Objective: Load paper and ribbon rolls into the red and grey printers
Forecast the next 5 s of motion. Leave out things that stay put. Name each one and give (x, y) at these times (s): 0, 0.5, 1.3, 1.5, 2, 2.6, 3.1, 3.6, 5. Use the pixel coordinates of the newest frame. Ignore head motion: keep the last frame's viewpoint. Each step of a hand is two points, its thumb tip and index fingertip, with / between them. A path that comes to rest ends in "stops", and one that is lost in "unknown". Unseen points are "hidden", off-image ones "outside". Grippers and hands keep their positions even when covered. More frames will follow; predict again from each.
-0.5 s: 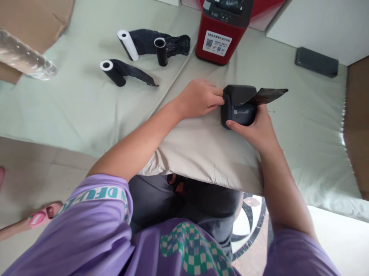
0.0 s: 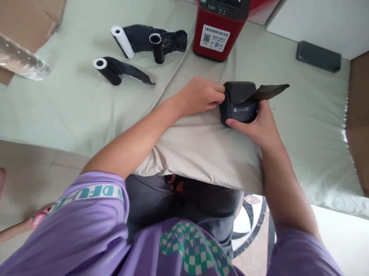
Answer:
left hand: (218, 102)/(214, 108) (217, 102)/(219, 106) (220, 99)/(225, 92) (228, 99)/(225, 92) (224, 102)/(226, 96) (225, 103)/(227, 95) (225, 105)/(232, 88) (226, 102)/(232, 90) (223, 101)/(226, 90)

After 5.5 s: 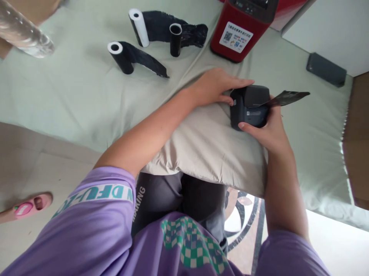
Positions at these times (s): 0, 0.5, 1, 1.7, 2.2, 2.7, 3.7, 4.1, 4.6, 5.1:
left hand: (234, 100)/(249, 82) (234, 101)/(251, 86) (231, 101)/(245, 84) (232, 103)/(244, 84) (232, 104)/(243, 84) (230, 105)/(238, 88) (232, 104)/(239, 87) (232, 101)/(231, 94) (224, 112)/(235, 103) (227, 119)/(235, 99)
right hand: (236, 126)/(257, 100) (236, 124)/(255, 96) (234, 123)/(255, 95) (256, 120)/(256, 97) (256, 120)/(256, 97) (257, 120)/(257, 94) (255, 121)/(257, 95) (253, 112)/(258, 94) (249, 116)/(258, 98) (246, 115)/(257, 99)

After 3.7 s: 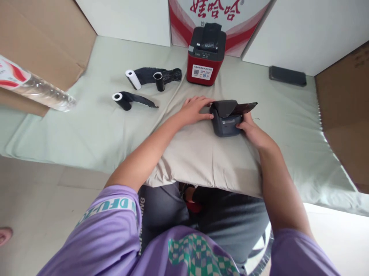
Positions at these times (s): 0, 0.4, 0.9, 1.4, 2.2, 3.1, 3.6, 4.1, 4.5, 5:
left hand: (212, 117)/(215, 102) (211, 114)/(211, 109) (207, 124)/(215, 115) (211, 130)/(214, 113) (207, 126)/(214, 113) stops
right hand: (234, 127)/(231, 107) (229, 120)/(232, 106) (226, 124)/(232, 108) (223, 124)/(231, 109) (223, 125)/(238, 101) (233, 123)/(232, 122) (232, 123)/(233, 123) (233, 123)/(233, 122) stops

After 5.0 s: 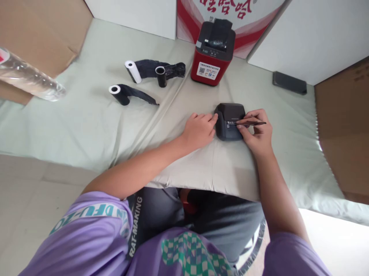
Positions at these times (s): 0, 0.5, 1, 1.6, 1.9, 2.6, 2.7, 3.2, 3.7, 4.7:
left hand: (210, 127)/(216, 115) (211, 125)/(216, 115) (211, 127)/(217, 117) (212, 128)/(216, 115) (210, 130)/(218, 114) (211, 123)/(219, 111) (212, 123)/(218, 110) (213, 121)/(218, 109) (213, 118)/(218, 106) (223, 112)/(232, 108)
right hand: (237, 125)/(237, 124) (236, 126)/(237, 121) (224, 141)/(244, 103) (221, 145)/(247, 100) (220, 143)/(245, 101) (217, 137)/(251, 98) (217, 137)/(252, 98) (219, 138)/(255, 97) (227, 131)/(240, 104) (243, 116)/(246, 125)

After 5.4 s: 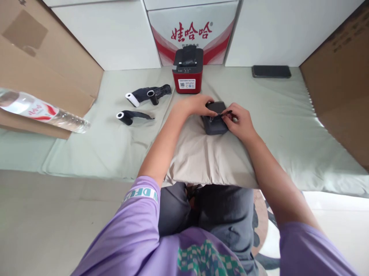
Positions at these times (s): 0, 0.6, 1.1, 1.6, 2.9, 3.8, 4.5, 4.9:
left hand: (214, 115)/(214, 109) (212, 113)/(215, 108) (213, 111)/(215, 107) (211, 103)/(212, 105) (201, 121)/(211, 114) (198, 126)/(202, 115) (197, 127)/(204, 112) (197, 125)/(203, 111)
right hand: (220, 116)/(221, 118) (220, 117)/(226, 122) (218, 117)/(229, 121) (218, 117)/(226, 118) unknown

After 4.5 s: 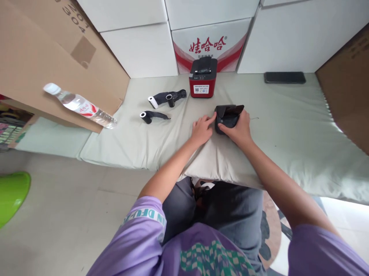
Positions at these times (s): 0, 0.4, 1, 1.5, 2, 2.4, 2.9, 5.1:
small dark grey printer: (227, 120) (227, 119) (227, 119) (227, 119) (226, 117) (231, 113) stops
left hand: (209, 128)/(216, 114) (209, 126)/(215, 113) (207, 112)/(211, 107) (211, 111)/(212, 107) (212, 111)/(217, 108) (222, 104)/(229, 111) (219, 102)/(229, 107) unknown

